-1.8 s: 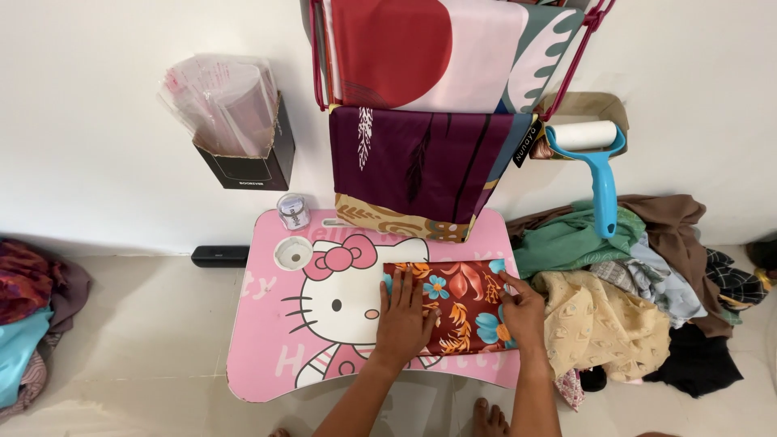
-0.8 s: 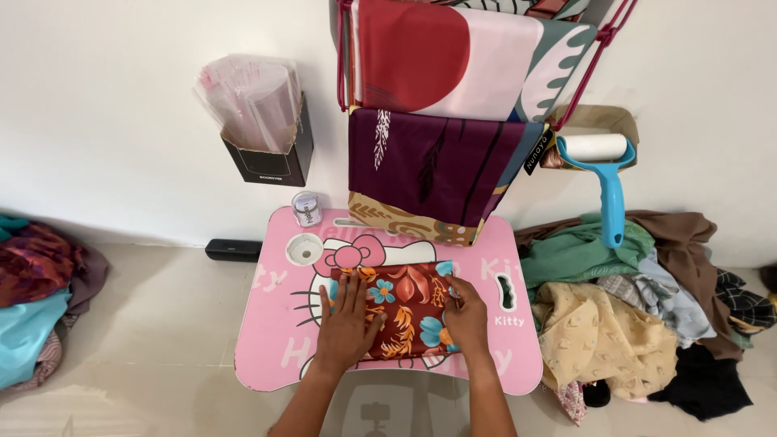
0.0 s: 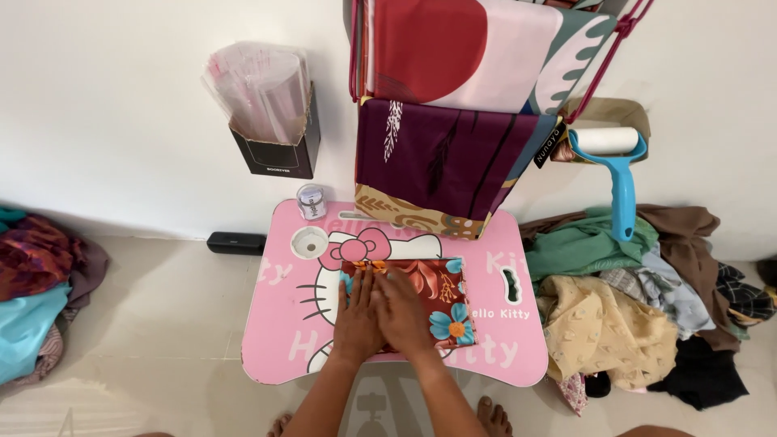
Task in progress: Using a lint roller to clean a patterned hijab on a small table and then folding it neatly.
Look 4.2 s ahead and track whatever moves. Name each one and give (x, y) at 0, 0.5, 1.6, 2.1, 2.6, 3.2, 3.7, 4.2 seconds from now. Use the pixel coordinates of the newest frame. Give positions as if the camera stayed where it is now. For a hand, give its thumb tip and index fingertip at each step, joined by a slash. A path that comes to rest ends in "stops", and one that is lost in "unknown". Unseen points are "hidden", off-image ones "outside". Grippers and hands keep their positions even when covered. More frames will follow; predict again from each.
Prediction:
left hand: (389, 315)/(375, 277) (399, 314)/(375, 278) (374, 339)/(366, 300) (395, 349)/(369, 326) (390, 355)/(386, 340) (396, 348)/(376, 317) (394, 346)/(380, 330) (413, 350)/(408, 323)
right hand: (376, 296)/(376, 274) (427, 288)/(441, 263) (427, 394)/(410, 351) (457, 331)/(466, 312) (449, 347)/(457, 342) (459, 338)/(462, 332) (464, 340)/(464, 338) (447, 336)/(454, 302)

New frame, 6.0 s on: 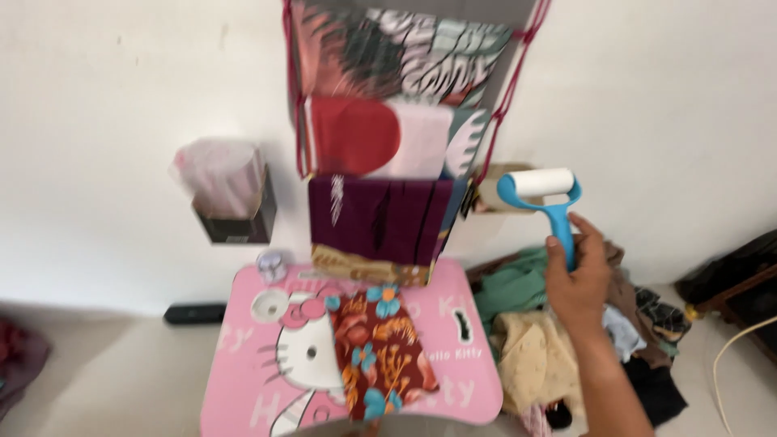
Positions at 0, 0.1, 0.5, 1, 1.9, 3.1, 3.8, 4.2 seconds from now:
blue lint roller: (554, 212) (532, 266) (395, 414) (360, 332) (394, 354) (406, 302) (414, 370) (387, 308)
right hand: (553, 241)/(570, 219) (536, 298)/(550, 265) outside/(399, 409) (357, 344)/(356, 328) (390, 370)/(392, 349) (402, 313)/(409, 300) (413, 377)/(419, 368) (387, 319)/(393, 301)

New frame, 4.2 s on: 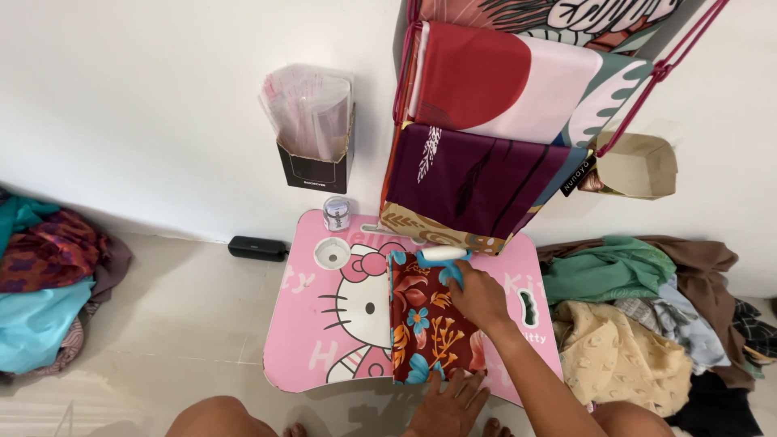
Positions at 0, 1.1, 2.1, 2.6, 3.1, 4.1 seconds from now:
blue lint roller: (449, 267) (413, 281) (452, 313) (455, 281) (464, 284) (424, 266)
left hand: (475, 410)/(484, 387) (440, 415)/(446, 366) (449, 390)/(452, 367) (447, 391)/(458, 364) stops
right hand: (452, 281)/(460, 263) (418, 295)/(421, 278) (457, 327)/(458, 311) (460, 296)/(464, 279) (470, 300)/(474, 284) (436, 277)/(434, 256)

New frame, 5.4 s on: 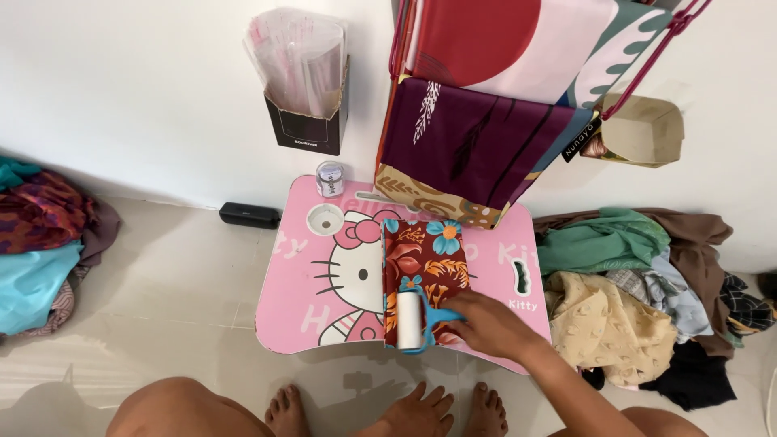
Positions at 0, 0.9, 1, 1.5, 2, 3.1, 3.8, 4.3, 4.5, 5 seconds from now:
blue lint roller: (433, 317) (487, 328) (478, 318) (465, 235) (404, 279) (398, 236) (404, 290) (410, 317) (405, 293) (402, 227)
left hand: (434, 432)/(438, 419) (448, 409)/(462, 361) (448, 418)/(462, 362) (452, 390)/(461, 359) (421, 393)/(431, 343) (425, 363)/(426, 336) (431, 379)/(436, 354) (432, 389)/(442, 362) (438, 378)/(450, 348) (443, 368)/(450, 344)
right hand: (453, 325)/(444, 310) (499, 348)/(501, 328) (488, 335)/(487, 317) (461, 248)/(469, 238) (409, 294)/(411, 280) (408, 249)/(406, 230) (420, 301)/(412, 280) (421, 335)/(416, 318) (412, 302)/(412, 290) (409, 239)/(407, 225)

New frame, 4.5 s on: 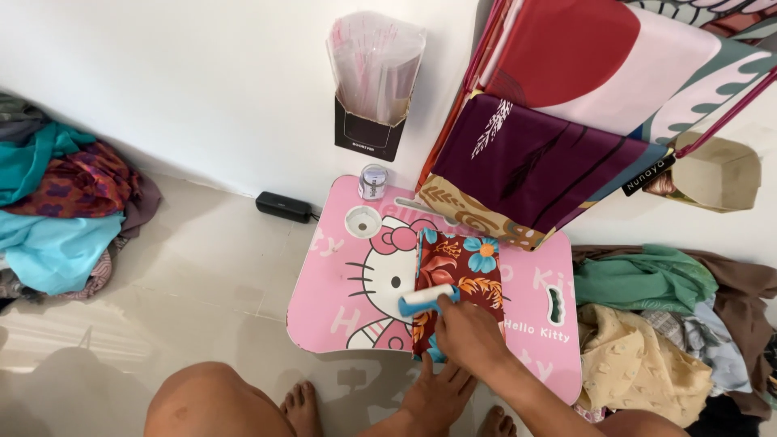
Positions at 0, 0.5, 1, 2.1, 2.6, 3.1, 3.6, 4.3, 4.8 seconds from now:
blue lint roller: (438, 308) (442, 241) (466, 277) (495, 265) (532, 329) (513, 323) (473, 316) (513, 308) (484, 254)
left hand: (459, 398)/(475, 369) (466, 389)/(475, 365) (452, 379)/(458, 352) (454, 391)/(469, 352) (433, 378)/(438, 341) (498, 409)/(504, 381) (501, 416)/(508, 391) (470, 400)/(487, 365) (468, 384)/(474, 358)
right hand: (445, 318)/(445, 306) (448, 254)/(447, 239) (474, 293)/(471, 274) (505, 283)/(504, 260) (557, 350)/(543, 325) (538, 338)/(522, 316) (497, 332)/(481, 307) (526, 327)/(521, 307) (486, 269)/(489, 254)

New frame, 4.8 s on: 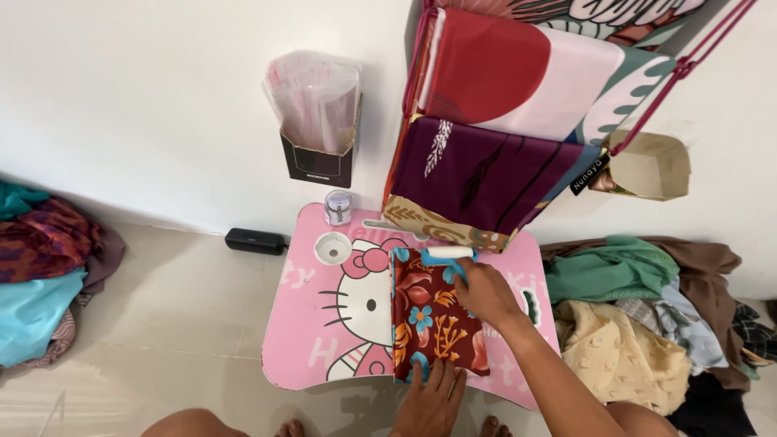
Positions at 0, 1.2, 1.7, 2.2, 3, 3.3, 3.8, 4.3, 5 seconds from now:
maroon floral hijab: (438, 312) (438, 312) (438, 312) (438, 312) (449, 313) (440, 325) (456, 337) (443, 318) (429, 307)
blue lint roller: (455, 265) (683, 200) (667, 198) (653, 201) stops
right hand: (459, 279)/(461, 264) (686, 249)/(713, 218) (675, 215)/(686, 197) (657, 225)/(678, 203) (460, 379)/(444, 342) (492, 376)/(460, 349) (516, 302)/(520, 318) (487, 314)/(497, 288) (525, 299)/(533, 262)

